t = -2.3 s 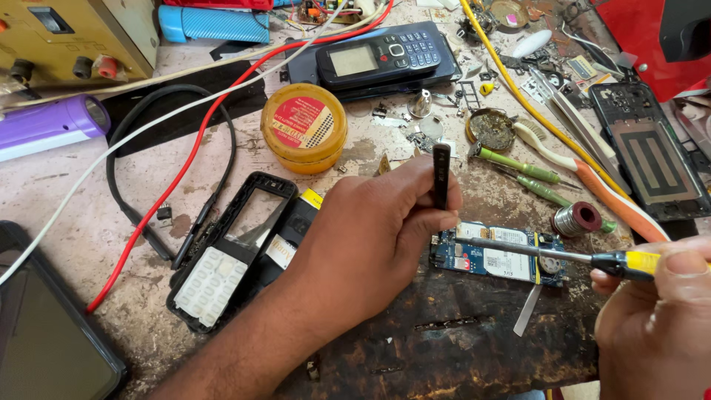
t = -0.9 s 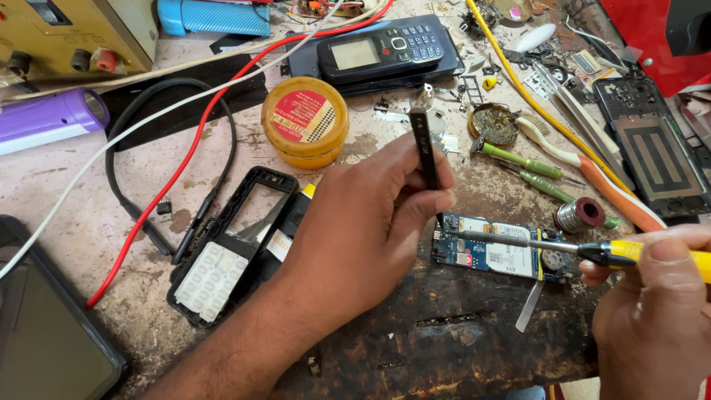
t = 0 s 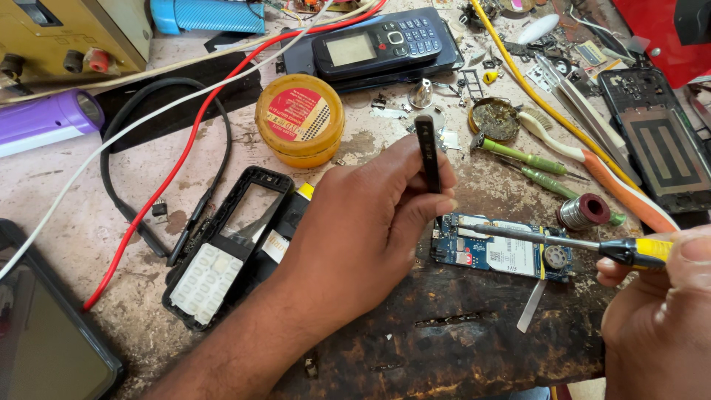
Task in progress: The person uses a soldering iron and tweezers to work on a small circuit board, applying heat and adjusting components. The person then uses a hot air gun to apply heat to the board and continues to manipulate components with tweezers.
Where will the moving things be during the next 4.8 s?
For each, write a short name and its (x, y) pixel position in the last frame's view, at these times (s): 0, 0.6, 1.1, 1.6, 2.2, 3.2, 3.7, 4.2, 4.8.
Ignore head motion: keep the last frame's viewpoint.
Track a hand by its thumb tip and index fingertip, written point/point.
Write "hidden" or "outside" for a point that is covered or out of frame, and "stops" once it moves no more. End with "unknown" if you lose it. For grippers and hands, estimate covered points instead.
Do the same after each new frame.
yellow soldering iron: (622, 250) (621, 250) (619, 248) (605, 248) (599, 245) (602, 236) (624, 182) (587, 181) (582, 181)
black tweezers: (430, 167) (430, 169) (431, 168) (419, 162) (422, 162) (417, 162) (411, 155) (404, 155) (401, 153)
left hand: (445, 196)/(436, 184) (443, 199)/(437, 191) (447, 200)/(440, 186) (430, 197)/(424, 185) (435, 198)/(425, 187) (428, 198)/(419, 184) (421, 194)/(415, 182) (416, 194)/(407, 182) (413, 189)/(407, 180)
right hand: (688, 256)/(652, 271) (685, 257)/(656, 267) (684, 253)/(653, 267) (663, 251)/(648, 255) (655, 249)/(643, 251) (664, 243)/(644, 251) (704, 150)/(666, 170) (651, 131)/(629, 156) (641, 136)/(615, 170)

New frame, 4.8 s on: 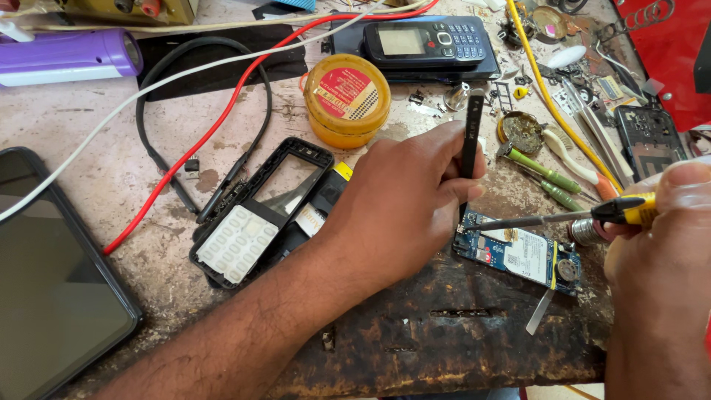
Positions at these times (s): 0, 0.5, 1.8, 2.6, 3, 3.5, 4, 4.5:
right hand: (683, 177)/(647, 205) (684, 176)/(655, 199) (672, 181)/(666, 185) (662, 178)/(657, 179) (664, 177)/(666, 177) (670, 176)/(669, 177) (672, 176)/(666, 184) (663, 175)/(663, 176)

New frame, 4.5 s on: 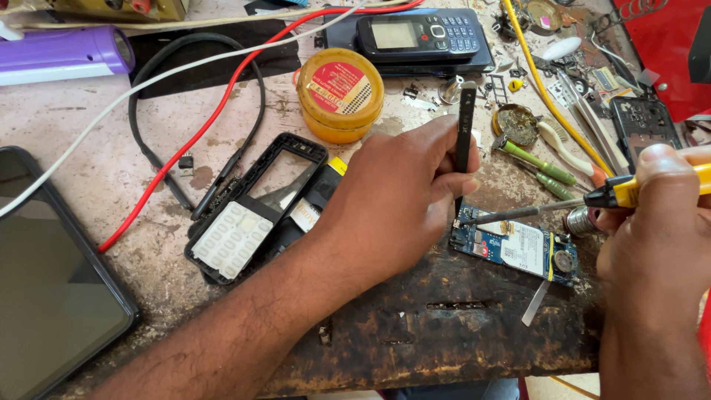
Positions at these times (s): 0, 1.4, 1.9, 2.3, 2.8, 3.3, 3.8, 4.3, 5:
yellow soldering iron: (608, 196) outside outside outside outside outside (701, 302) (663, 320) (653, 312)
black tweezers: (462, 143) hidden (529, 137) stops
blue phone circuit board: (513, 244) (581, 262) (594, 255) (635, 125) (533, 152) (518, 167) (509, 166) (504, 165) (502, 167)
left hand: (461, 183)/(461, 171) (562, 248)/(541, 215) (579, 278)/(576, 241) (638, 140)/(609, 125) (552, 175)/(557, 159) (544, 196)/(541, 167) (531, 195)/(535, 161) (530, 196)/(532, 164) (532, 199)/(530, 166)
right hand: (658, 164)/(658, 165) outside outside outside outside outside outside outside/(694, 338) (703, 330)/(688, 326)

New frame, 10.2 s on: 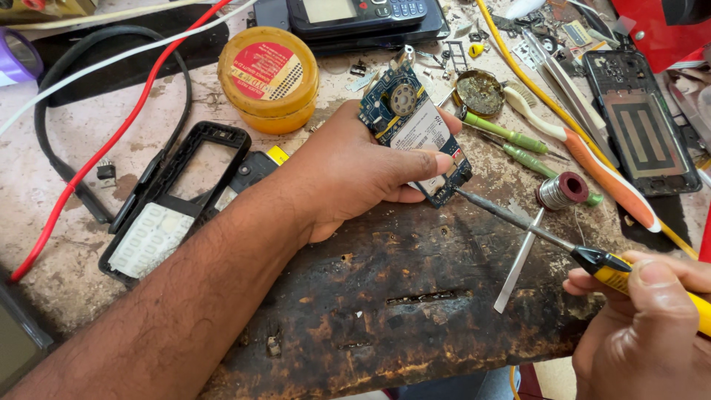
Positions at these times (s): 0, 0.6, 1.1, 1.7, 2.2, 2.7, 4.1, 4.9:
yellow soldering iron: (605, 268) (612, 270) (603, 266) (611, 270) (604, 268) (604, 269) (664, 241) outside
blue phone circuit board: (416, 133) (416, 134) (415, 133) (415, 133) (416, 134) (415, 134) (415, 136) (434, 139)
left hand: (447, 163)/(454, 130) (447, 165)/(452, 133) (449, 163)/(452, 130) (448, 162)/(453, 130) (448, 163)/(451, 132) (445, 164)/(451, 134) (447, 162)/(451, 129) (457, 146)/(445, 139)
right hand: (652, 285)/(641, 276) (659, 284)/(643, 278) (650, 286)/(639, 277) (656, 284)/(642, 278) (649, 285)/(643, 277) (649, 289)/(642, 279) outside/(684, 277) outside

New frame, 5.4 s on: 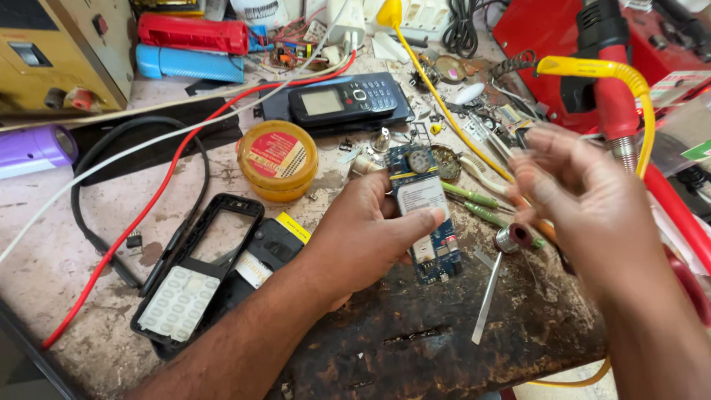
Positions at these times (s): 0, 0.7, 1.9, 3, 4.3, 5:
blue phone circuit board: (423, 211) (435, 220) (433, 235) (430, 238) stops
left hand: (439, 214)/(437, 207) (449, 228)/(444, 224) (444, 243)/(429, 243) (439, 245)/(425, 232) (435, 246)/(411, 239) (435, 248)/(408, 242)
right hand: (526, 180)/(536, 149) (453, 296)/(447, 265) (504, 266)/(505, 249) (520, 228)/(531, 222) (447, 311)/(447, 297) (445, 309)/(448, 296)

